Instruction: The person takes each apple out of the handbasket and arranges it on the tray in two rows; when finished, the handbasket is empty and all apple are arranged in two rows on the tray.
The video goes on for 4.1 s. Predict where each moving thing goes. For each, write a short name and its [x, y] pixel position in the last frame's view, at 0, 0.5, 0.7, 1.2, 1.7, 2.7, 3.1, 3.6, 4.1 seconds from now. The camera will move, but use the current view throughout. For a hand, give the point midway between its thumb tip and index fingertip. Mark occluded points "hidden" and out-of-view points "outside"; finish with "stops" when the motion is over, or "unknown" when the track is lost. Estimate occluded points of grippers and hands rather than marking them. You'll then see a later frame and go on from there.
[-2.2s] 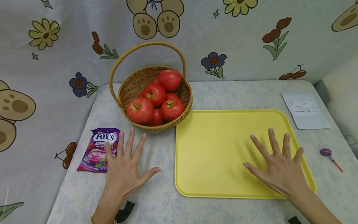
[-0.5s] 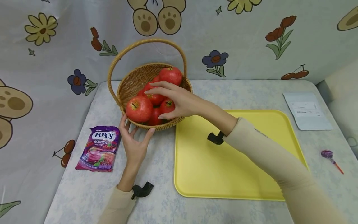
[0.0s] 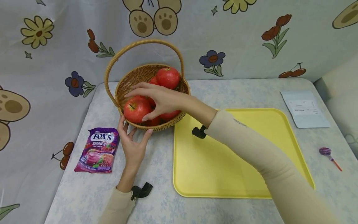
red apple: [137, 110] [137, 111] [137, 111] [137, 111] [143, 104] [203, 116] [204, 125] [199, 128] [197, 127]
right hand: [136, 109] [133, 113] [134, 113] [135, 113] [144, 105] [208, 119] [208, 128] [201, 130] [200, 129]

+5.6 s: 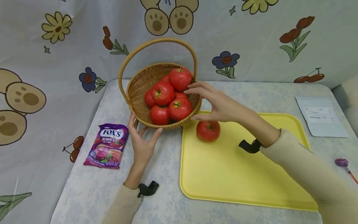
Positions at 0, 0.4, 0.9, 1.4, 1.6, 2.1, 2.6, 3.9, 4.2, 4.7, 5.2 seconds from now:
red apple: [181, 109] [181, 109] [180, 109] [181, 109] [180, 108] [180, 104] [184, 99] [240, 121] [243, 126] [239, 129] [238, 130]
right hand: [192, 107] [177, 109] [177, 112] [178, 112] [178, 111] [180, 105] [184, 99] [242, 124] [244, 130] [240, 132] [238, 133]

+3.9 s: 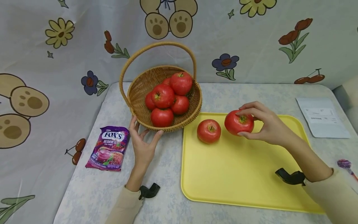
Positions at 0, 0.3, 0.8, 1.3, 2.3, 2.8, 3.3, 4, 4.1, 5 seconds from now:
red apple: [239, 123] [242, 128] [238, 130] [237, 131] [236, 134] [234, 136] stops
right hand: [242, 126] [244, 132] [240, 133] [238, 134] [237, 135] [224, 115] [183, 100] [157, 96] [157, 97] [160, 101]

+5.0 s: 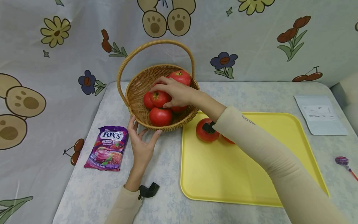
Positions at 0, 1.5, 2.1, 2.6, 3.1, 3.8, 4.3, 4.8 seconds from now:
red apple: [161, 97] [173, 91] [195, 98] [230, 113] [259, 120] [262, 132] stops
right hand: [158, 100] [172, 94] [197, 102] [234, 117] [264, 125] [267, 134] stops

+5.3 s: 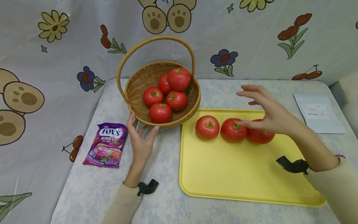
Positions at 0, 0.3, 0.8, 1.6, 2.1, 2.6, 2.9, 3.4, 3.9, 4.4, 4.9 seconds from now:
red apple: [180, 79] [180, 79] [180, 79] [176, 82] [176, 83] [176, 83] [177, 82] [197, 82] [231, 94] [276, 107] [295, 125]
right hand: [243, 110] [216, 97] [181, 85] [172, 86] [173, 84] [173, 86] [175, 85] [196, 85] [233, 99] [279, 113] [297, 130]

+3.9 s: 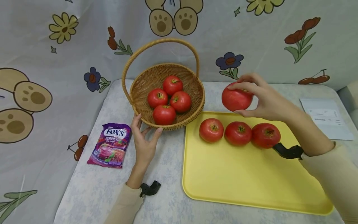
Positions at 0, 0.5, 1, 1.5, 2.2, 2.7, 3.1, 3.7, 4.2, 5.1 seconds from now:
red apple: [237, 97] [283, 111] [302, 130] [295, 138] [294, 139] [294, 139] [298, 137] stops
right hand: [238, 102] [286, 117] [304, 135] [295, 144] [293, 146] [294, 144] [278, 129] [214, 108] [178, 103] [178, 105]

